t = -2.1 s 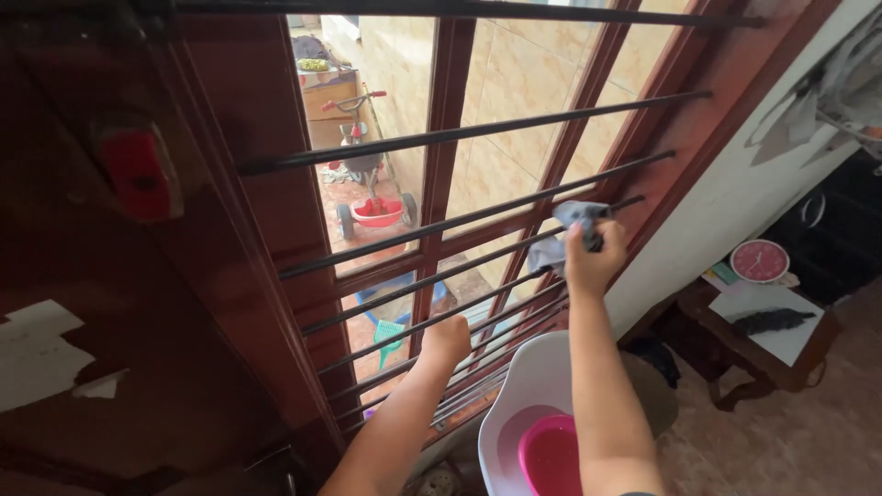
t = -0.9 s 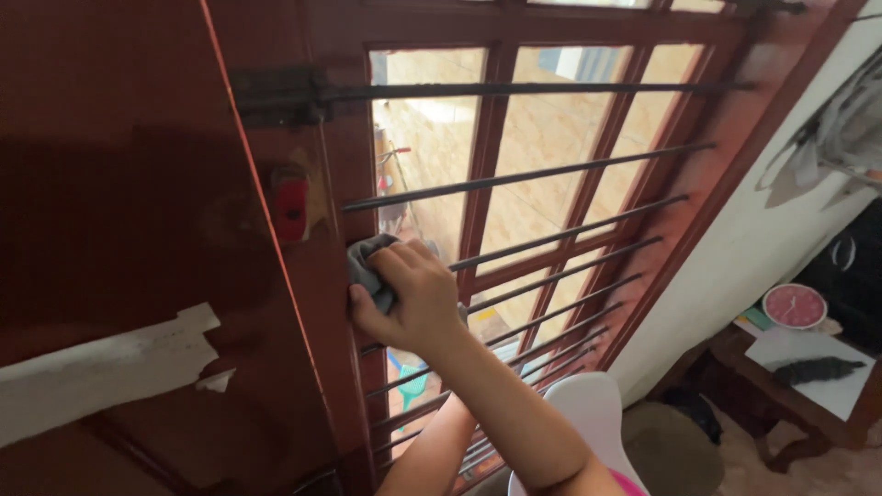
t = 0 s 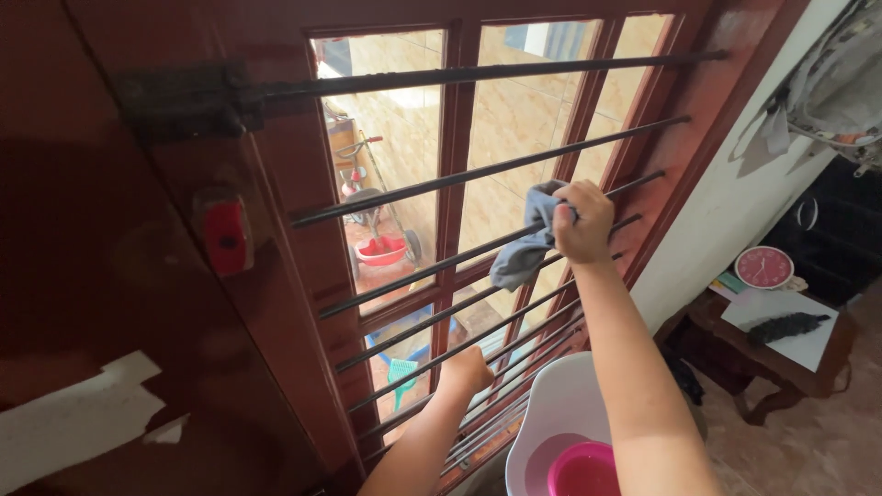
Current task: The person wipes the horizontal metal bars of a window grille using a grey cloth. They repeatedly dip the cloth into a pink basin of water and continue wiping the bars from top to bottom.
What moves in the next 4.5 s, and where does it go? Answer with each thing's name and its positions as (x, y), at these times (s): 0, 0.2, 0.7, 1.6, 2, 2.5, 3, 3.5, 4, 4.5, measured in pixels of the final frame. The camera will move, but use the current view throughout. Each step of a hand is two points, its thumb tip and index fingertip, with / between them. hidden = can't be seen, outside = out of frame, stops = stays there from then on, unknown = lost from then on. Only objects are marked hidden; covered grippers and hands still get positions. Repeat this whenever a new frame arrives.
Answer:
grey cloth: (532, 234) (548, 224) (585, 206) (579, 421) (553, 461) (423, 389) (410, 370) (499, 409) (429, 410) (440, 392)
left hand: (487, 369)/(468, 355) (491, 370)/(471, 354) (489, 370)/(483, 367) (496, 377)/(490, 366) (425, 422)/(418, 415) (434, 415)/(426, 407) (433, 406)/(429, 412) (434, 412)/(427, 409) (399, 394)/(396, 398) (398, 397)/(397, 403)
right hand: (557, 207)/(553, 203) (577, 204)/(572, 198) (615, 176)/(610, 180) (633, 414)/(604, 401) (602, 409)/(576, 396) (401, 379)/(393, 350) (388, 372)/(387, 349) (543, 379)/(554, 371) (444, 361)/(444, 359) (448, 338)/(455, 340)

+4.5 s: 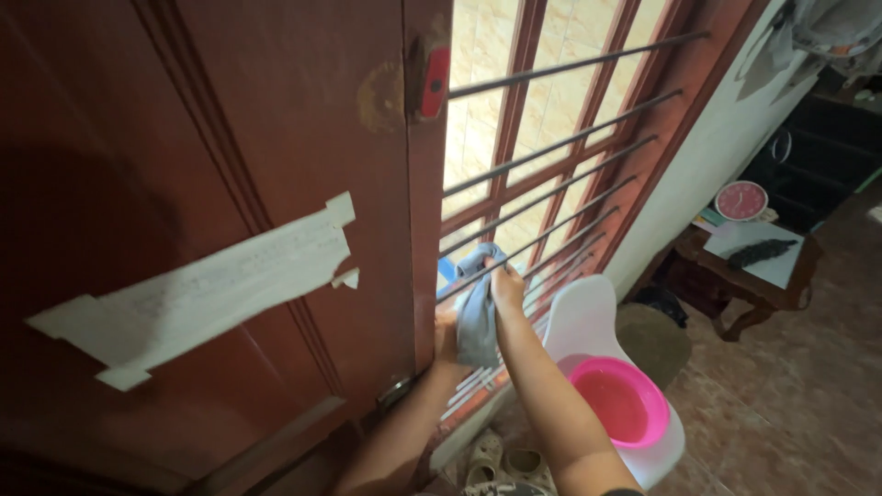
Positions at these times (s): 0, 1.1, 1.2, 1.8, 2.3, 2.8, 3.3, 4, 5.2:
grey cloth: (477, 306) (513, 354) (498, 354) (471, 360) (473, 359) (507, 312) (501, 316) (510, 305) (489, 326)
left hand: (449, 303)/(448, 310) (507, 320)/(475, 310) (507, 318)/(468, 303) (497, 335)/(463, 292) (498, 335)/(465, 290) (499, 332)/(466, 299) (481, 332)/(461, 304) (465, 331)/(459, 327) (460, 344)/(455, 336)
right hand: (482, 256)/(486, 260) (527, 311)/(515, 315) (507, 310)/(498, 315) (480, 289)/(476, 318) (492, 283)/(487, 302) (527, 279)/(516, 280) (520, 274)/(521, 270) (527, 268)/(531, 267) (511, 278)/(519, 274)

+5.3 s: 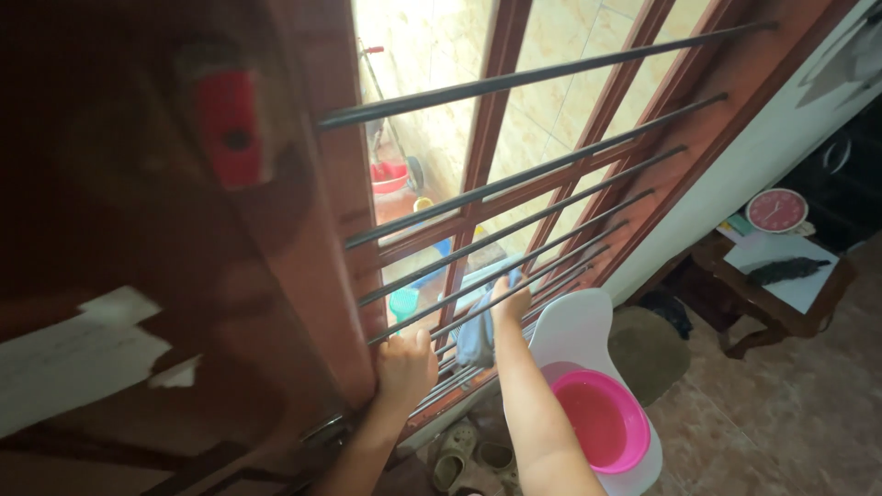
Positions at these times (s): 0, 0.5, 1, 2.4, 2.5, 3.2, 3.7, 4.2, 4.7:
grey cloth: (477, 320) (478, 312) (464, 338) (501, 303) (506, 305) (483, 330) (542, 318) (488, 269) (533, 279)
left hand: (426, 352)/(422, 350) (422, 348)/(415, 348) (498, 320)/(475, 320) (491, 328)/(480, 324) (492, 332)/(481, 326) (496, 329)/(483, 324) (496, 334)/(483, 326) stops
right hand: (508, 279)/(515, 274) (509, 273)/(513, 275) (473, 290)/(490, 276) (522, 261)/(539, 262) (522, 261)/(539, 262) (501, 292)/(505, 288) (567, 280)/(579, 282) (465, 270)/(487, 258) (530, 242)/(546, 236)

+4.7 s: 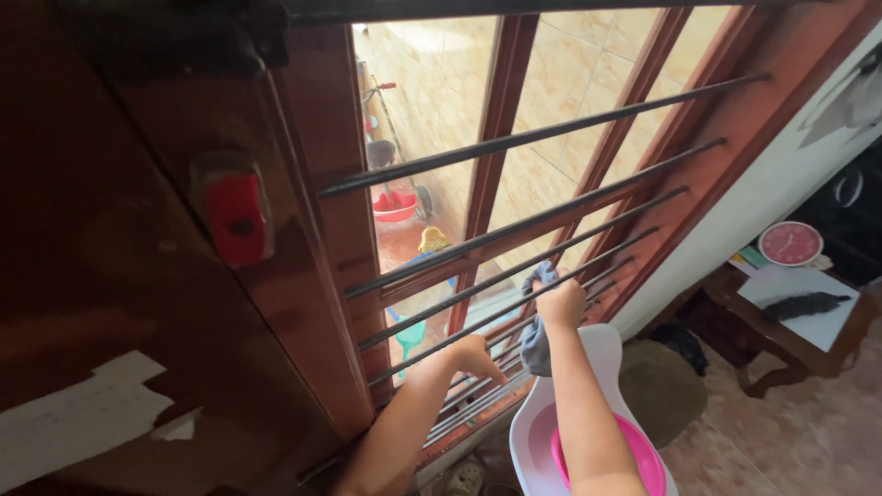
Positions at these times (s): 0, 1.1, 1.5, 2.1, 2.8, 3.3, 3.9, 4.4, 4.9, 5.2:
grey cloth: (537, 320) (496, 312) (569, 353) (538, 298) (520, 313) (597, 270) (587, 278) (614, 276) (561, 298) (567, 292)
left hand: (501, 381)/(486, 369) (503, 394)/(491, 376) (500, 385)/(488, 372) (497, 381)/(488, 372) (496, 376)/(485, 364) (501, 377)/(484, 363) (493, 372)/(481, 357) (510, 363)/(497, 357) stops
right hand: (534, 282)/(549, 275) (483, 294)/(493, 293) (568, 303)/(586, 304) (525, 277)/(527, 260) (509, 276)/(519, 267) (614, 210)/(613, 219) (579, 234)/(586, 232) (641, 235)/(658, 238) (574, 243)/(583, 248) (589, 234)/(604, 245)

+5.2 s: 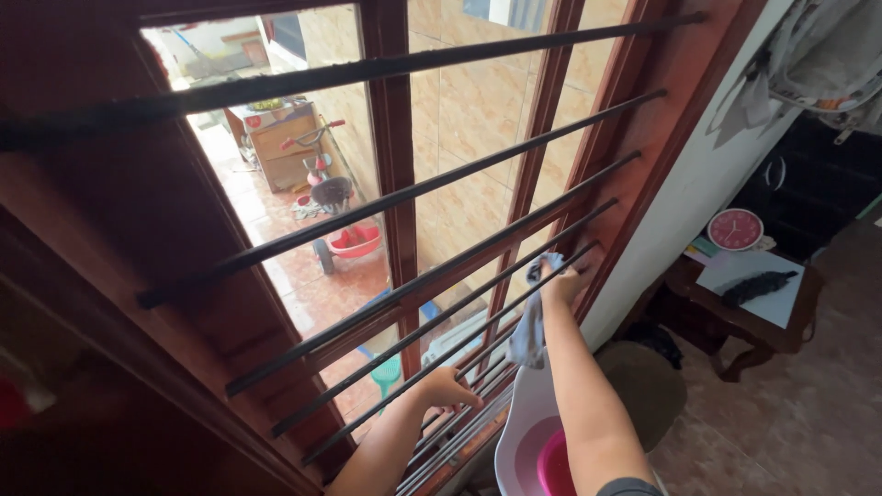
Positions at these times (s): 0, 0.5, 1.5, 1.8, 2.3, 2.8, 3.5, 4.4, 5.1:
grey cloth: (532, 314) (533, 320) (522, 370) (507, 348) (509, 362) (540, 369) (514, 356) (525, 392) (533, 469)
left hand: (482, 404)/(465, 396) (482, 404)/(465, 393) (482, 405)/(472, 397) (483, 406)/(470, 397) (482, 408)/(474, 402) (486, 409)/(477, 404) (487, 413)/(479, 406) (485, 409)/(477, 405) (480, 397)/(478, 378)
right hand: (543, 253)/(561, 261) (536, 265)/(545, 269) (535, 324)/(547, 330) (527, 296)/(532, 303) (524, 315)/(531, 309) (576, 340)/(573, 344) (558, 327)/(527, 326) (551, 333)/(546, 344) (536, 413)/(543, 408)

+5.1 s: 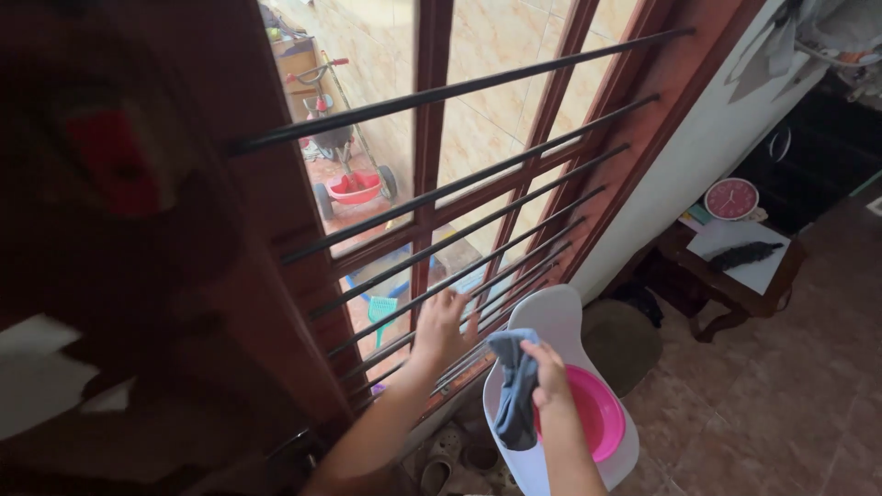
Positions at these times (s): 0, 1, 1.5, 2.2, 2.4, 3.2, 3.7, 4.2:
grey cloth: (514, 386) (452, 427) (439, 388) (379, 330) (385, 327) (433, 279) (385, 298) (427, 286)
left hand: (472, 318)/(471, 300) (436, 432)/(445, 418) (406, 444)/(373, 383) (402, 423)/(401, 400) (406, 435)/(407, 415) (405, 372)/(400, 347) (418, 363)/(412, 324) (406, 365)/(402, 332)
right hand: (521, 338)/(528, 336) (452, 464)/(452, 392) (446, 367)/(449, 358) (355, 342)/(376, 329) (363, 339)/(378, 304) (420, 279)/(439, 262) (383, 298)/(385, 299) (412, 270)/(428, 253)

